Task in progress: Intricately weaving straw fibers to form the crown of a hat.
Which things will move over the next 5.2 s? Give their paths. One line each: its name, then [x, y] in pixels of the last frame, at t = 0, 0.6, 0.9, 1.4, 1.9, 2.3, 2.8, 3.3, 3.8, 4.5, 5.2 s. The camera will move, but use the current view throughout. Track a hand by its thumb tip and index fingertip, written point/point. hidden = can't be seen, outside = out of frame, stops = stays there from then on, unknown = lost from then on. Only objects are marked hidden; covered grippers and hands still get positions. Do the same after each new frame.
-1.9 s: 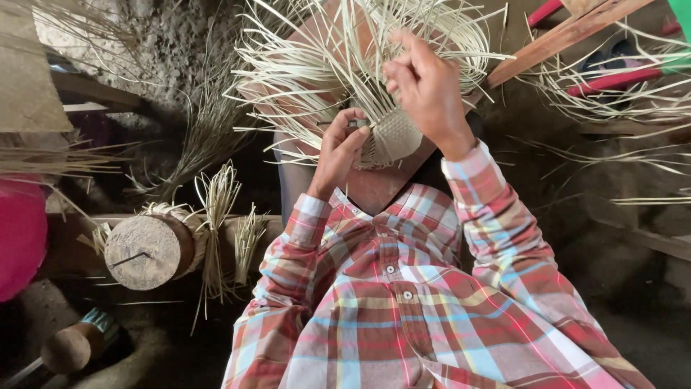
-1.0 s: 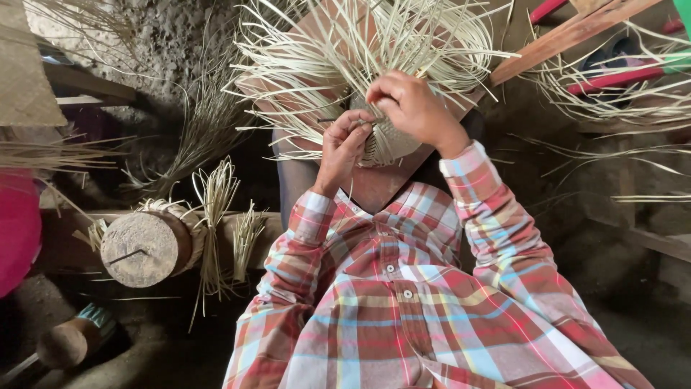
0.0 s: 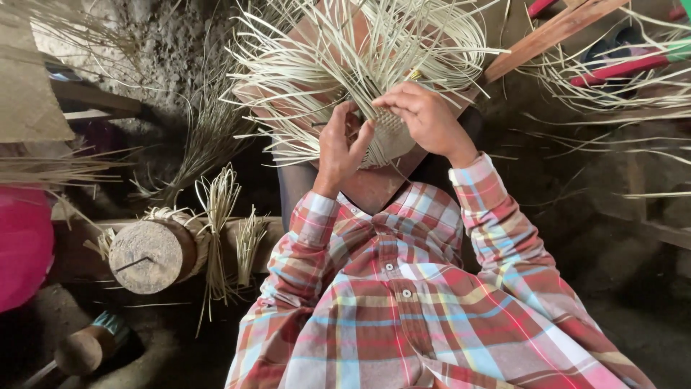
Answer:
partly woven straw hat crown: [380, 119] [380, 119] [377, 118] [379, 118] [383, 114] [386, 113] [394, 108] stops
left hand: [371, 121]/[357, 106] [370, 120]/[354, 100] [375, 122]/[358, 100] [373, 116]/[357, 104] [379, 117]/[357, 98] [380, 112]/[370, 88] [382, 110]/[368, 87] [389, 115]/[367, 90] [392, 110]/[384, 83] [391, 104]/[379, 82] [388, 105]/[383, 86]
right hand: [390, 105]/[376, 104] [369, 117]/[375, 112] [380, 119]/[377, 123] [381, 122]/[377, 121] [380, 93]/[380, 88] [388, 110]/[380, 89] [381, 107]/[387, 101] [389, 97]/[388, 93] [392, 108]/[392, 98] [402, 119]/[396, 111] [409, 110]/[400, 108]

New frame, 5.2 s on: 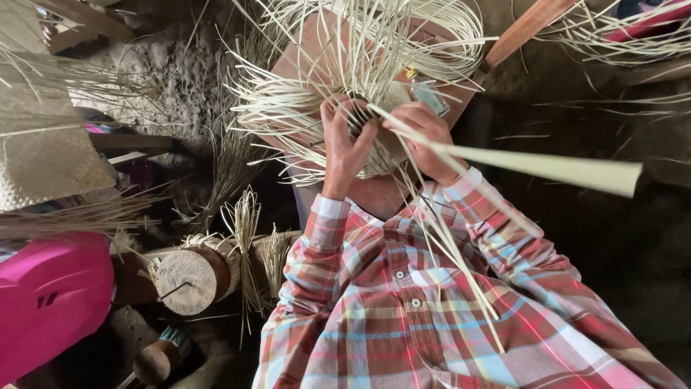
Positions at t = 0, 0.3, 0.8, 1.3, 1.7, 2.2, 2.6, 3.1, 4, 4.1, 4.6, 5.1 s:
left hand: [373, 122]/[365, 105] [376, 121]/[370, 107] [376, 123]/[373, 111] [368, 112]/[361, 108] [354, 141]/[346, 161] [358, 135]/[353, 141] [361, 138]/[355, 144] [359, 136]/[350, 146] [355, 137]/[355, 131] [356, 137]/[356, 130] [353, 136]/[353, 132] [366, 134]/[358, 139]
right hand: [392, 125]/[384, 124] [385, 111]/[380, 112] [373, 104]/[377, 105] [350, 143]/[351, 139] [324, 203]/[323, 203] [394, 140]/[379, 148] [342, 117]/[341, 114] [384, 143]/[369, 130] [349, 132]/[354, 124] [345, 123]/[349, 118] [382, 170]/[379, 168] [375, 119]/[395, 108]

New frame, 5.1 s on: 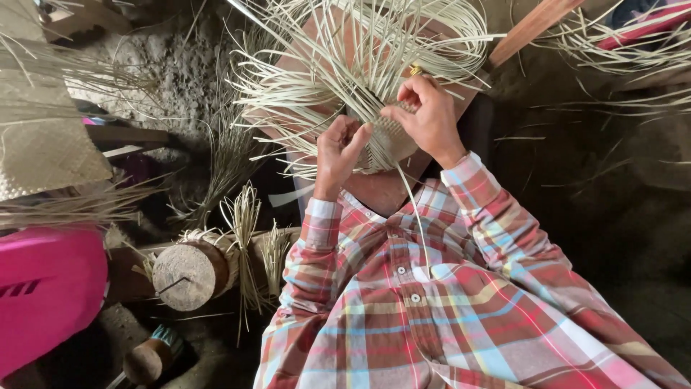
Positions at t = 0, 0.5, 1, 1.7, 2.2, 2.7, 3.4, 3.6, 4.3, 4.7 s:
left hand: [371, 127]/[362, 132] [372, 123]/[360, 114] [371, 123]/[360, 114] [371, 122]/[358, 112] [371, 122]/[364, 113] [368, 123]/[358, 115] [374, 119]/[357, 118] [373, 121]/[361, 95] stops
right hand: [379, 112]/[400, 102] [388, 106]/[403, 97] [394, 113]/[397, 105] [389, 106]/[395, 102] [372, 116]/[368, 106] [365, 119]/[370, 112] [375, 96]/[374, 100] [382, 105]/[373, 104] [380, 123]/[382, 121] [387, 114]/[377, 112]

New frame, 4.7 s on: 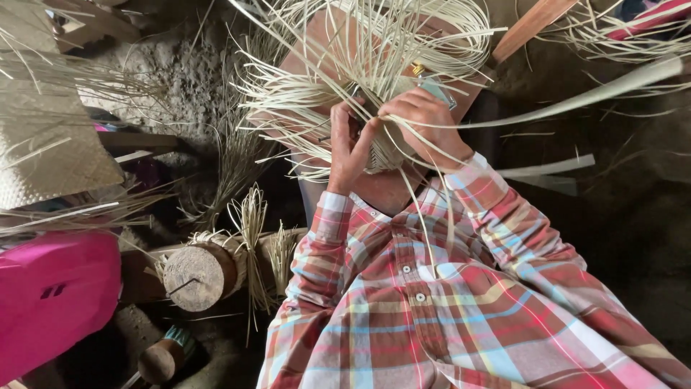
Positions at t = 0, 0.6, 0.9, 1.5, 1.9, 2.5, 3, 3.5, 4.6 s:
left hand: [377, 120]/[362, 97] [378, 117]/[360, 100] [382, 119]/[360, 104] [376, 115]/[366, 99] [380, 111]/[369, 97] [374, 117]/[368, 96] [379, 113]/[367, 105] [371, 93]/[360, 99] [364, 128]/[360, 135]
right hand: [387, 113]/[377, 112] [387, 122]/[385, 125] [377, 102]/[373, 101] [380, 107]/[385, 105] [383, 105]/[378, 101] [366, 100]/[366, 95] [393, 128]/[392, 127] [384, 148]/[374, 143] [329, 185]/[322, 186]

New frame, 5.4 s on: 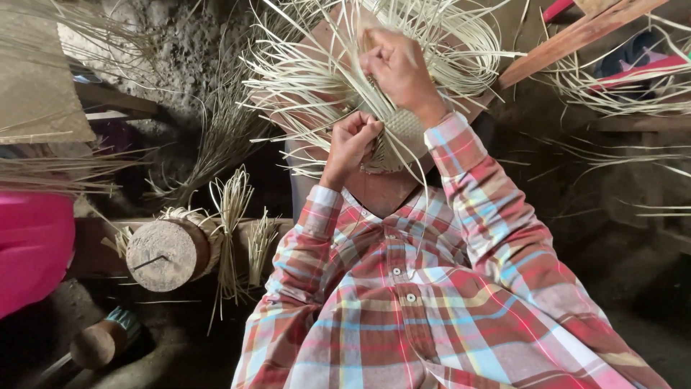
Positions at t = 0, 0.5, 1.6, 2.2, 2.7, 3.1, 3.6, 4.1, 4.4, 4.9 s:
left hand: [381, 123]/[372, 131] [376, 124]/[376, 116] [380, 118]/[374, 110] [385, 117]/[373, 112] [382, 118]/[380, 100] [382, 115]/[373, 100] [389, 118]/[371, 100] [391, 119]/[384, 94] [387, 116]/[376, 94] [395, 114]/[372, 102]
right hand: [361, 54]/[354, 33] [374, 115]/[374, 103] [391, 110]/[383, 100] [397, 112]/[386, 116] [393, 113]/[386, 96] [383, 107]/[391, 107] [385, 101]/[384, 100] [390, 113]/[391, 100] [392, 112]/[393, 108] [390, 98]/[389, 97]

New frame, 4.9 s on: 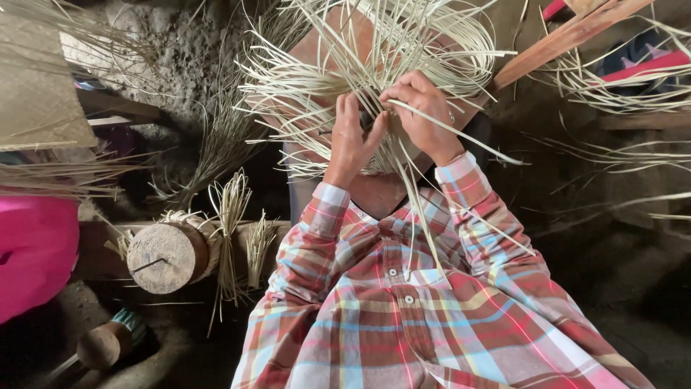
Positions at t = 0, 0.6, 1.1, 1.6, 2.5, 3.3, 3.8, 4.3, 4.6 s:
left hand: [388, 116]/[366, 103] [385, 115]/[382, 100] [384, 113]/[351, 81] [387, 111]/[378, 100] [383, 113]/[381, 109] [386, 96]/[383, 91] [272, 69]/[277, 76] [365, 108]/[362, 128] [360, 110]/[360, 132]
right hand: [383, 99]/[382, 99] [381, 114]/[387, 105] [387, 113]/[380, 100] [391, 110]/[390, 98] [386, 105]/[394, 102] [381, 115]/[396, 103] [384, 127]/[383, 109] stops

